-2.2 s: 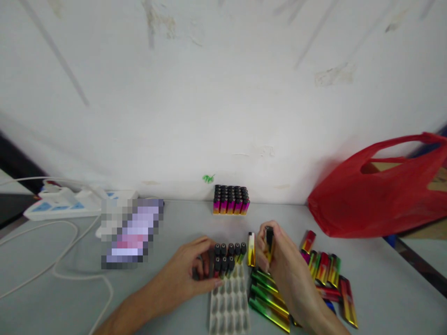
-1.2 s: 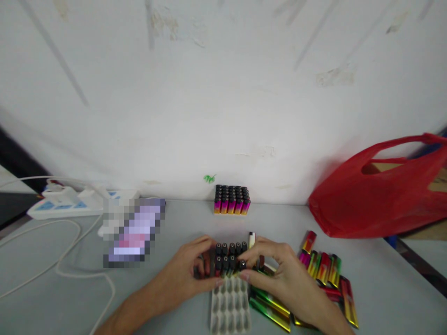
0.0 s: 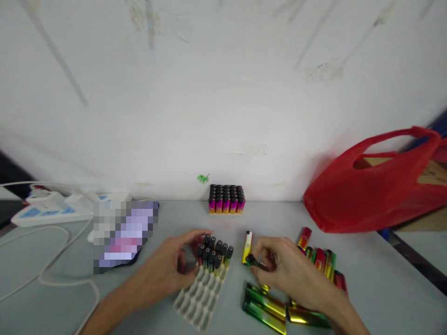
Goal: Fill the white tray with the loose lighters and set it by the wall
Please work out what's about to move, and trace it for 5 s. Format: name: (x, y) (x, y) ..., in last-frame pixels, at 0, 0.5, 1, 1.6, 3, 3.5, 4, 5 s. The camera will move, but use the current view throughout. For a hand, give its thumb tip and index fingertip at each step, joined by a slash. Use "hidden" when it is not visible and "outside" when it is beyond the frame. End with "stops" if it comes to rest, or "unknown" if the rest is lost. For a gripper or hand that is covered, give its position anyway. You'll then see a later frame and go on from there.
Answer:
white plastic tray: (201, 291) (200, 279) (198, 275) (206, 288) (217, 293) stops
green and gold lighter: (217, 264) (214, 259) (214, 261) (221, 262) (229, 263) stops
green and gold lighter: (257, 263) (253, 266) (260, 263) (265, 253) (268, 244) (264, 244) (261, 246) (248, 250)
left hand: (195, 269)/(210, 235) (203, 256)/(208, 232) (203, 251)/(206, 226) (204, 272)/(212, 234) (210, 281)/(216, 243) (209, 282)/(216, 243) (212, 282)/(216, 243) (214, 295)/(216, 245)
right hand: (256, 272)/(262, 271) (244, 247)/(253, 253) (246, 252)/(246, 247) (254, 231)/(248, 250) (260, 230)/(270, 256) (258, 228)/(265, 258) (255, 230)/(260, 260) (249, 235)/(248, 248)

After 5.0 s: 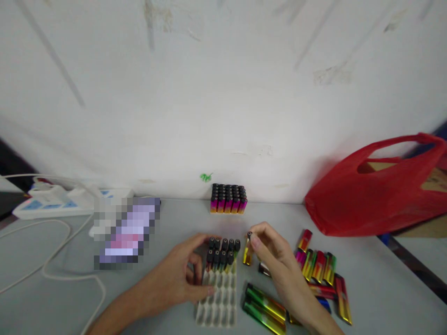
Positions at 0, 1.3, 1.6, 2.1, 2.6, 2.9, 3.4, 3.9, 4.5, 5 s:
green and gold lighter: (250, 250) (235, 261) (235, 263) (239, 262) stops
silver and gold lighter: (247, 249) (247, 249) (247, 249) (254, 244) (267, 227) (272, 234) (267, 246) (263, 243) (266, 243) (262, 243)
left hand: (214, 294)/(217, 245) (215, 295)/(216, 247) (214, 296)/(215, 244) (223, 294)/(219, 245) (224, 292)/(220, 250) (224, 293)/(222, 244) (224, 292)/(221, 243) (224, 294)/(220, 245) (224, 292)/(220, 246) (219, 295)/(216, 233)
right hand: (252, 235)/(250, 248) (239, 258)/(236, 248) (251, 236)/(255, 238) (252, 245)/(251, 248) (267, 224)/(260, 223) (272, 219)/(271, 247) (262, 231)/(272, 262) (260, 230)/(266, 261) (262, 233)/(269, 261) (260, 233)/(254, 232)

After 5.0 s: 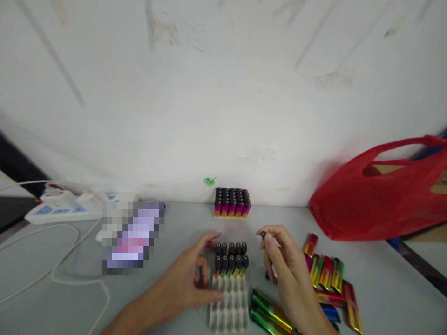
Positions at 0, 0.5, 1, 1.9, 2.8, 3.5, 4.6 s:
silver and gold lighter: (266, 248) (231, 283) (222, 287) (219, 278) stops
silver and gold lighter: (274, 276) (274, 276) (274, 276) (274, 276) (264, 261) (270, 248) (269, 248)
left hand: (224, 301)/(219, 237) (223, 312)/(222, 242) (215, 296)/(224, 242) (213, 289)/(224, 243) (218, 300)/(222, 242) (216, 319)/(221, 241) outside/(221, 238)
right hand: (265, 237)/(258, 236) (241, 289)/(237, 274) (224, 312)/(222, 287) (254, 255)/(251, 257) (258, 247)/(261, 258) (263, 233)/(274, 264) (265, 233)/(272, 264)

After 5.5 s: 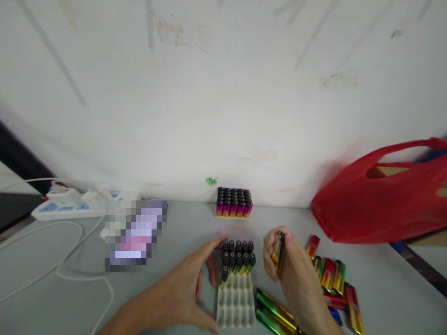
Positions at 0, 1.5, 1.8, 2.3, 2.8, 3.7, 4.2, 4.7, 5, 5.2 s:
silver and gold lighter: (279, 253) (226, 292) stops
red and gold lighter: (312, 246) (312, 246) (312, 246) (305, 240) (300, 236) (280, 244) (273, 247) (277, 243) (277, 249) (277, 250)
left hand: outside/(223, 240) outside/(223, 242) outside/(224, 241) (224, 331)/(223, 241) stops
right hand: (283, 231)/(268, 250) (232, 302)/(221, 287) (254, 276)/(255, 285) (300, 227)/(306, 231) (299, 233)/(307, 242) (276, 229)/(284, 260) (272, 225)/(267, 248) (278, 224)/(275, 259) (272, 232)/(282, 266) (273, 236)/(282, 268)

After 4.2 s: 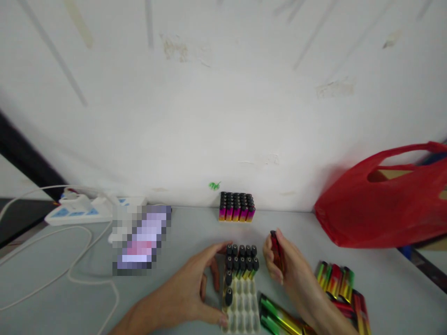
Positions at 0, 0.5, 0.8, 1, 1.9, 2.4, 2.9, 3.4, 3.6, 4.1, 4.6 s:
red and gold lighter: (277, 251) (280, 247) (280, 253) (280, 254) (276, 253) (281, 252) (271, 260) (235, 318) (233, 322) (227, 318) (227, 318)
magenta and gold lighter: (312, 282) (312, 282) (312, 282) (312, 282) (312, 282) (312, 282) (312, 282) (312, 282) (312, 282) (312, 282) (303, 275)
left hand: (230, 332)/(228, 246) (230, 333)/(229, 247) (228, 334)/(227, 246) (228, 334)/(227, 246) (227, 334)/(226, 246) (227, 333)/(227, 248) (230, 334)/(230, 249) outside/(233, 253) outside/(235, 248) stops
right hand: (275, 229)/(270, 252) (281, 228)/(278, 263) (275, 236)/(286, 271) (276, 240)/(285, 273) (273, 238)/(279, 271) (278, 237)/(282, 269) (276, 255)/(261, 263) outside/(230, 319) outside/(228, 320) (241, 314)/(236, 299) (296, 258)/(310, 274)

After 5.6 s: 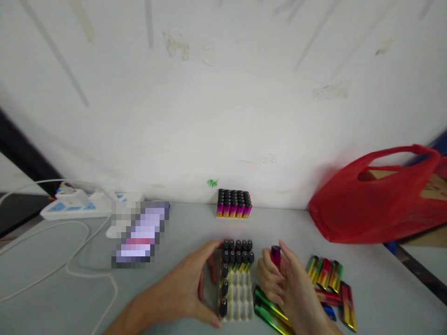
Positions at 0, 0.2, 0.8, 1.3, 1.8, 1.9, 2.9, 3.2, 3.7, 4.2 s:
red and gold lighter: (223, 308) (223, 308) (223, 308) (223, 308) (223, 308) (223, 308) (223, 308) (224, 310) (227, 317) hidden
magenta and gold lighter: (276, 260) (276, 263) (276, 263) (275, 265) (278, 263) (278, 263) (274, 263) (273, 263) (242, 276) (244, 275)
left hand: (223, 332)/(229, 244) (223, 331)/(228, 247) (223, 330)/(228, 246) (221, 327)/(227, 245) (223, 328)/(228, 247) (222, 329)/(227, 247) outside/(234, 293) outside/(236, 308) outside/(242, 318) (235, 298)/(244, 284)
right hand: (276, 242)/(276, 275) (272, 245)/(280, 279) (273, 246)/(279, 281) (272, 248)/(280, 283) (274, 251)/(282, 282) (273, 250)/(281, 280) (274, 245)/(269, 274) (279, 252)/(259, 257) (243, 292)/(237, 274) (246, 289)/(241, 274)

